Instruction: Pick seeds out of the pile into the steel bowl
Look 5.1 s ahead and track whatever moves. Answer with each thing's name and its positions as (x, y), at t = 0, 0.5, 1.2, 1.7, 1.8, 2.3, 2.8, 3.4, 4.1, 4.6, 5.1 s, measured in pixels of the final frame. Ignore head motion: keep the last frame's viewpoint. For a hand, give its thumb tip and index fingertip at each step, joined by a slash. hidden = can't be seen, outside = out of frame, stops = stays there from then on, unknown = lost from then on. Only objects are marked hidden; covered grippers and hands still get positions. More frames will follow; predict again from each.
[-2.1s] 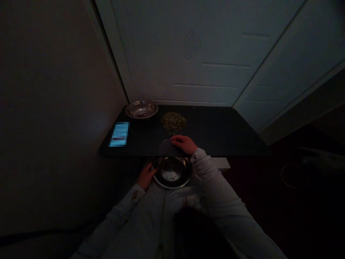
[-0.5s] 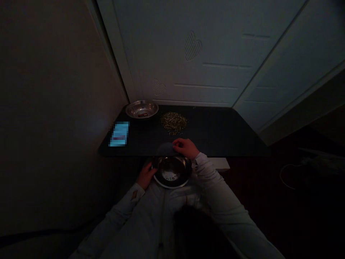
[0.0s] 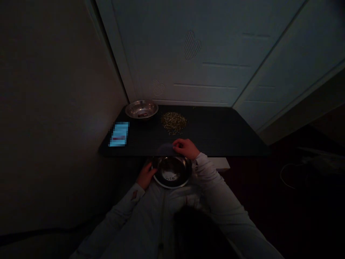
translucent plastic scraper: (166, 150) (172, 142) (191, 124) (186, 125) (184, 125) (181, 131) (181, 132) (180, 132) (179, 133) (178, 133) (176, 136)
left hand: (157, 169)/(159, 161) (157, 169)/(159, 161) (164, 173)/(165, 164) (157, 173)/(158, 162) stops
right hand: (173, 148)/(173, 147) (178, 143)/(178, 140) (194, 130)/(195, 131) (191, 128)/(192, 126) (190, 128)/(191, 126) (187, 131)/(186, 130) (187, 132)/(185, 130) (187, 132)/(186, 131) (186, 134)/(184, 133) (185, 133)/(184, 132) (183, 136)/(181, 134)

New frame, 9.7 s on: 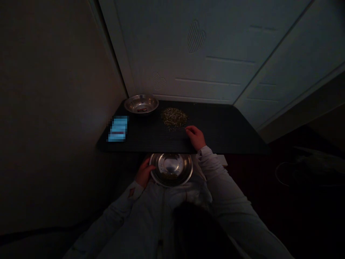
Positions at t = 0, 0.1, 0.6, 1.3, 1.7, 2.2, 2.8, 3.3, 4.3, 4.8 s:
translucent plastic scraper: (180, 133) (180, 133) (181, 133) (178, 132) (175, 135) (173, 138) (172, 141) (171, 142) (171, 144) (170, 145)
right hand: (187, 131)/(185, 130) (186, 131)/(185, 130) (187, 130)/(185, 130) (185, 131)/(183, 130) (181, 134)/(180, 132) (180, 136)/(178, 134) (180, 137)/(177, 136) (179, 139)/(178, 138) (178, 142)/(178, 142) (178, 143)/(177, 142)

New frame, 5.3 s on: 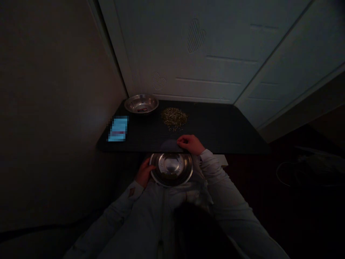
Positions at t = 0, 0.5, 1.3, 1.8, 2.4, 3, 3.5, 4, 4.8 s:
translucent plastic scraper: (170, 145) (171, 145) (172, 144) (172, 143) (173, 133) (180, 121) (191, 120) (188, 124) (188, 126)
right hand: (177, 144)/(177, 143) (177, 144)/(177, 143) (178, 144)/(177, 144) (179, 143)/(178, 143) (178, 134)/(178, 134) (187, 118)/(186, 120) (198, 119)/(197, 120) (195, 122)/(194, 123) (195, 124)/(194, 125)

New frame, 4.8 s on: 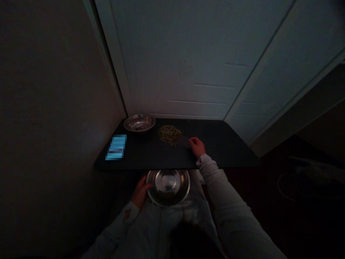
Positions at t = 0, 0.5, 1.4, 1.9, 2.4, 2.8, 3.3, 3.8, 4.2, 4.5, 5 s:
translucent plastic scraper: (183, 142) (182, 144) (179, 146) (178, 146) (176, 145) (175, 146) (174, 147) (173, 151) (174, 152) (171, 154) (170, 155)
right hand: (190, 140)/(189, 141) (188, 141)/(188, 143) (186, 144)/(184, 145) (185, 146)/(184, 147) (181, 144)/(181, 144) (181, 145)/(180, 145) (180, 146)/(179, 146) (180, 150)/(179, 150) (180, 152)/(180, 152) (179, 153)/(177, 153) (177, 155)/(176, 155)

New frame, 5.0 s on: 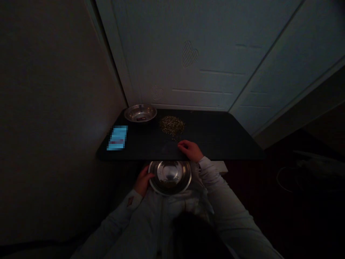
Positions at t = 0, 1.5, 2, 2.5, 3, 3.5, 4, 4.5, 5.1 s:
translucent plastic scraper: (171, 147) (179, 141) (185, 136) (184, 137) (184, 137) (183, 138) (182, 139) (182, 141) (181, 143)
right hand: (179, 147)/(177, 146) (186, 140)/(186, 141) (192, 135)/(193, 136) (191, 137)/(190, 137) (191, 137)/(190, 137) (190, 138)/(189, 138) (188, 138)/(188, 138) (189, 140)/(189, 140) (187, 142)/(187, 141)

